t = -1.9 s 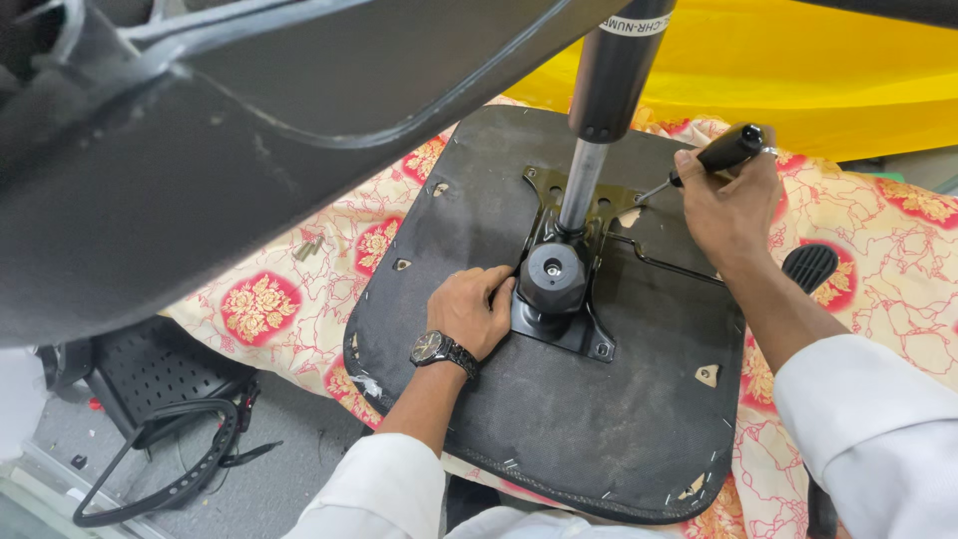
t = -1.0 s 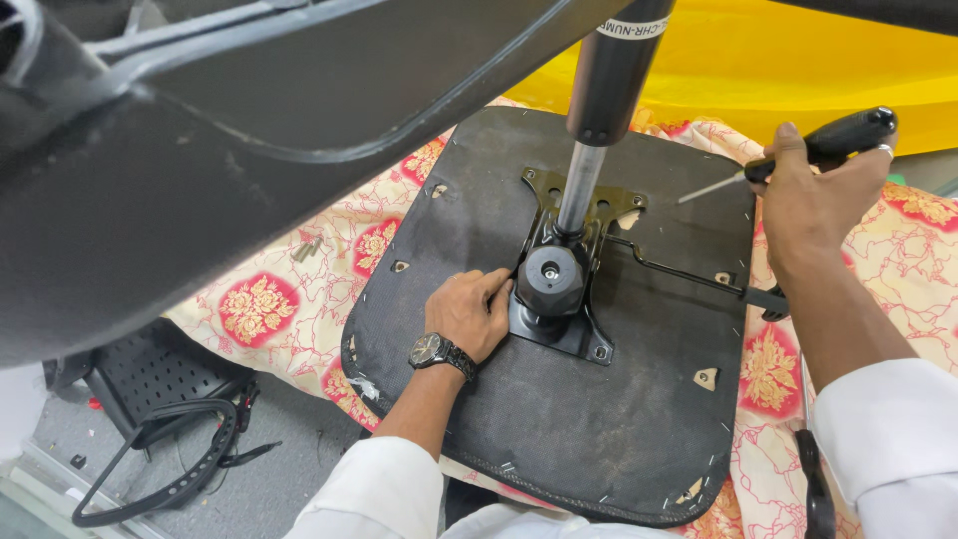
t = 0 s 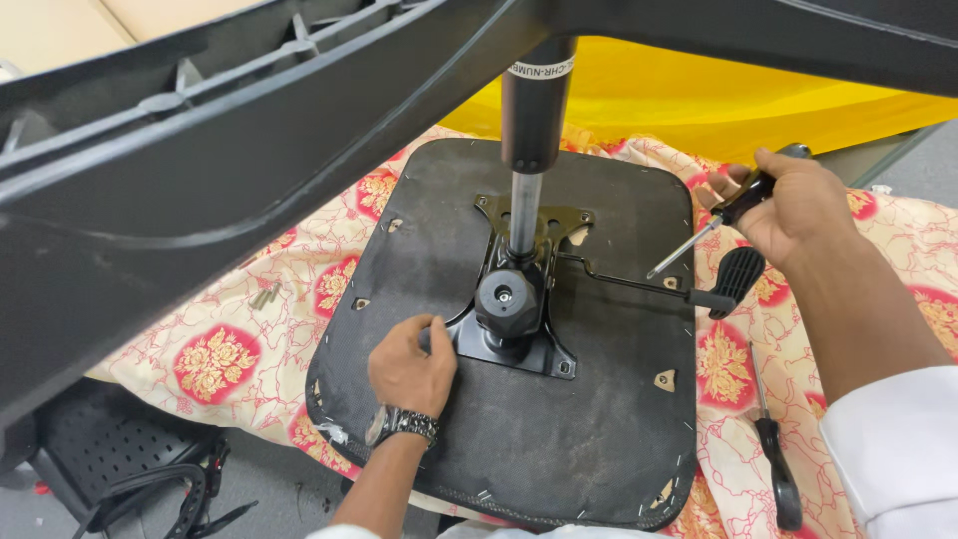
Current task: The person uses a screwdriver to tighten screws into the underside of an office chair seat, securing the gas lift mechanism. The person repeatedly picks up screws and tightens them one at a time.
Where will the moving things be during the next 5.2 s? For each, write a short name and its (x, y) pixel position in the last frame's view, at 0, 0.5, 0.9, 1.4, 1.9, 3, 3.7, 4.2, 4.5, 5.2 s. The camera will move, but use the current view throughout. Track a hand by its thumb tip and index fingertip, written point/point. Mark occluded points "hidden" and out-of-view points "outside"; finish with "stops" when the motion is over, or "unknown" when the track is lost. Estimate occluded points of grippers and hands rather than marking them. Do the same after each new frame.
black-handled screwdriver: (733, 207) (692, 316) (719, 389) (697, 408) (673, 420) (661, 432) (539, 389) (437, 389) (416, 393) (248, 396)
short metal screw: hidden (590, 353) (628, 356) (619, 374) (551, 400) (539, 403) (494, 461) (383, 459) (367, 454) (325, 409)
left hand: (437, 316)/(431, 317) (609, 362)/(608, 330) (642, 365)/(617, 313) (631, 387)/(614, 368) (566, 406)/(550, 395) (542, 409)/(547, 387) (491, 469)/(498, 451) (382, 479)/(399, 465) (365, 472)/(380, 453) (334, 415)/(331, 398)
right hand: (767, 153)/(760, 158) (639, 254)/(650, 262) (637, 354)/(639, 347) (629, 371)/(632, 357) (623, 353)/(625, 351) (604, 401)/(599, 353) (514, 363)/(554, 302) (423, 357)/(492, 317) (401, 361)/(474, 321) (235, 386)/(272, 321)

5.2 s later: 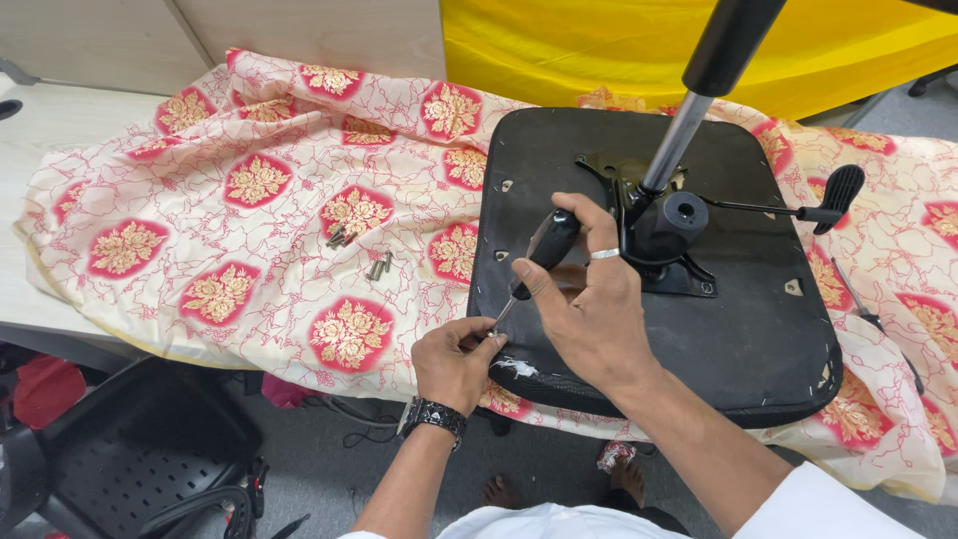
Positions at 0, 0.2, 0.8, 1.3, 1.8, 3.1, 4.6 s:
black-handled screwdriver: (533, 273) (530, 272) (589, 252) (604, 345) (602, 343) (601, 346) (576, 322)
short metal screw: (491, 332) (492, 329) (463, 322) (402, 286) (399, 260) stops
long metal screw: hidden hidden hidden hidden (379, 266) (486, 333) (491, 331)
left hand: (501, 337)/(491, 324) (500, 335)/(491, 323) (472, 329)/(465, 316) (415, 293)/(394, 286) (380, 276)/(365, 274) (483, 337)/(483, 324) (496, 337)/(489, 318)
right hand: (520, 265)/(562, 200) (516, 268)/(552, 202) (590, 226)/(640, 181) (590, 301)/(610, 285) (586, 303)/(607, 284) (585, 306)/(608, 287) (575, 296)/(595, 283)

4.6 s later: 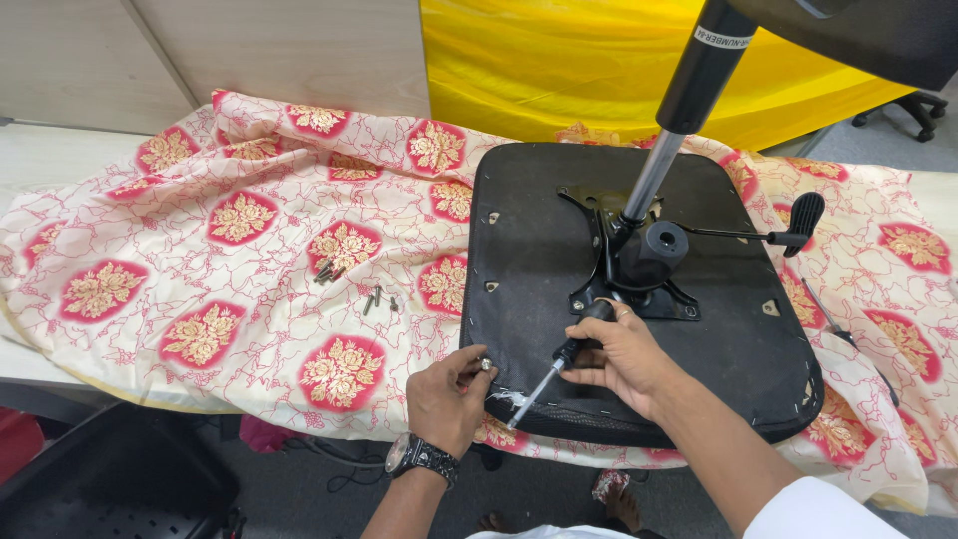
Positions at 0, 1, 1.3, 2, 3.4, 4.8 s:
black-handled screwdriver: (569, 350) (508, 285) (498, 289) (514, 290) (483, 285) (486, 293)
right hand: (567, 325)/(584, 311) (495, 289)/(537, 213) (485, 307)/(517, 230) (500, 304)/(538, 228) (467, 303)/(484, 220) (469, 308)/(487, 239)

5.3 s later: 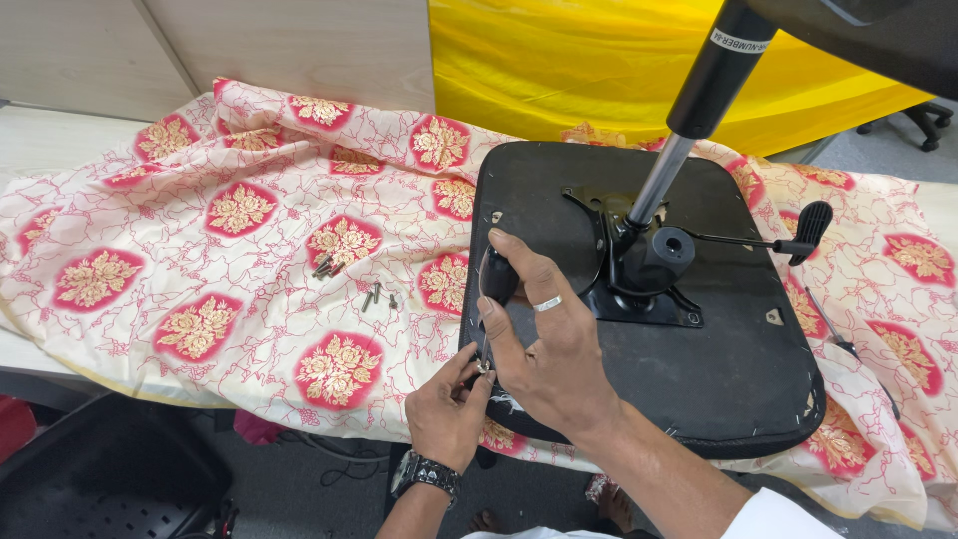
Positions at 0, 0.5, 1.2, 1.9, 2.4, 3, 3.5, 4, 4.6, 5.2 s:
black-handled screwdriver: (494, 290) (502, 296) (494, 301) (499, 297) (505, 299) (508, 298) (507, 294) (496, 300) (476, 306) (484, 298)
left hand: (488, 378)/(470, 346) (491, 378)/(474, 345) (492, 373)/(467, 337) (496, 375)/(481, 357) stops
right hand: (476, 306)/(494, 239) (473, 307)/(503, 236) (478, 313)/(500, 239) (482, 310)/(503, 232) (484, 321)/(492, 279) (487, 327)/(496, 311) (492, 336)/(492, 308) (484, 346)/(476, 333) (479, 351)/(480, 344) (483, 353)/(478, 345)

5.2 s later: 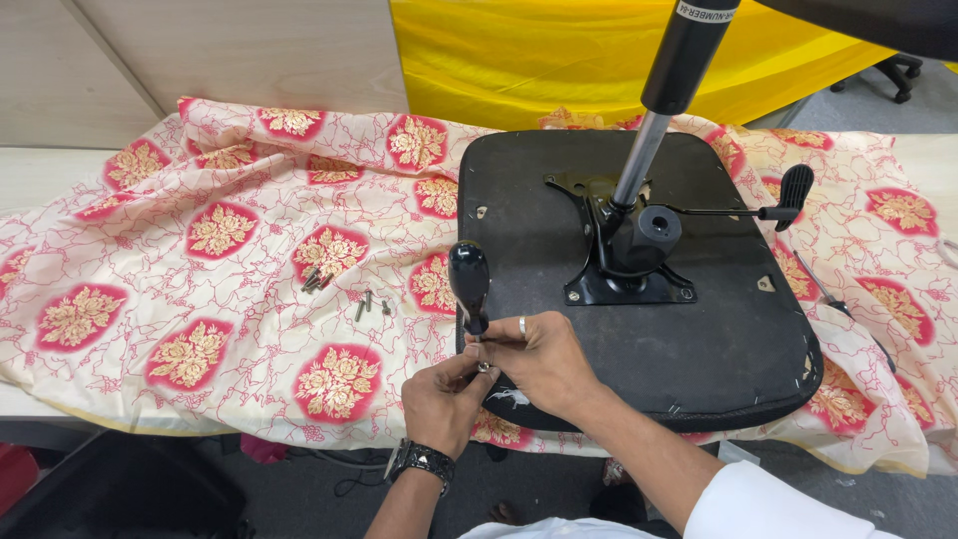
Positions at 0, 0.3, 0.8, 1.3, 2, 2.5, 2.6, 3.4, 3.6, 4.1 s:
black-handled screwdriver: (472, 295) (477, 297) (482, 293) (480, 291) (464, 292) (458, 281) (459, 280) (469, 295) (475, 299) (483, 303)

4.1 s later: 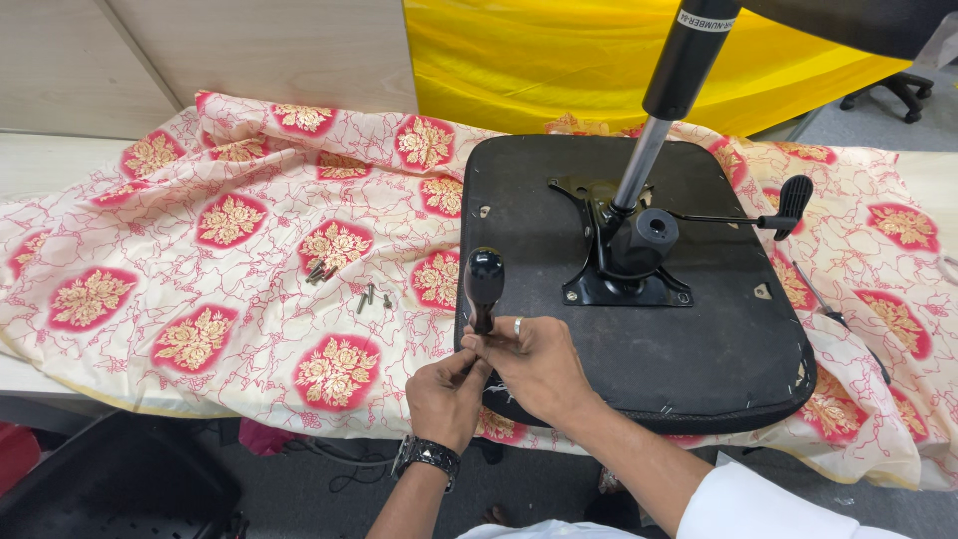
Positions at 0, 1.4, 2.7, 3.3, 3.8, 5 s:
black-handled screwdriver: (484, 298) (453, 279) (463, 293) (492, 282) (484, 274) (478, 295)
left hand: (485, 360)/(478, 350) (482, 354)/(480, 347) (479, 350)/(474, 358) (483, 344)/(483, 354) (484, 344)/(485, 341) (469, 358)/(463, 368)
right hand: (470, 342)/(470, 342) (468, 336)/(465, 326) (463, 344)/(462, 342) (477, 336)/(480, 332) (487, 329)/(486, 326) (464, 342)/(462, 342)

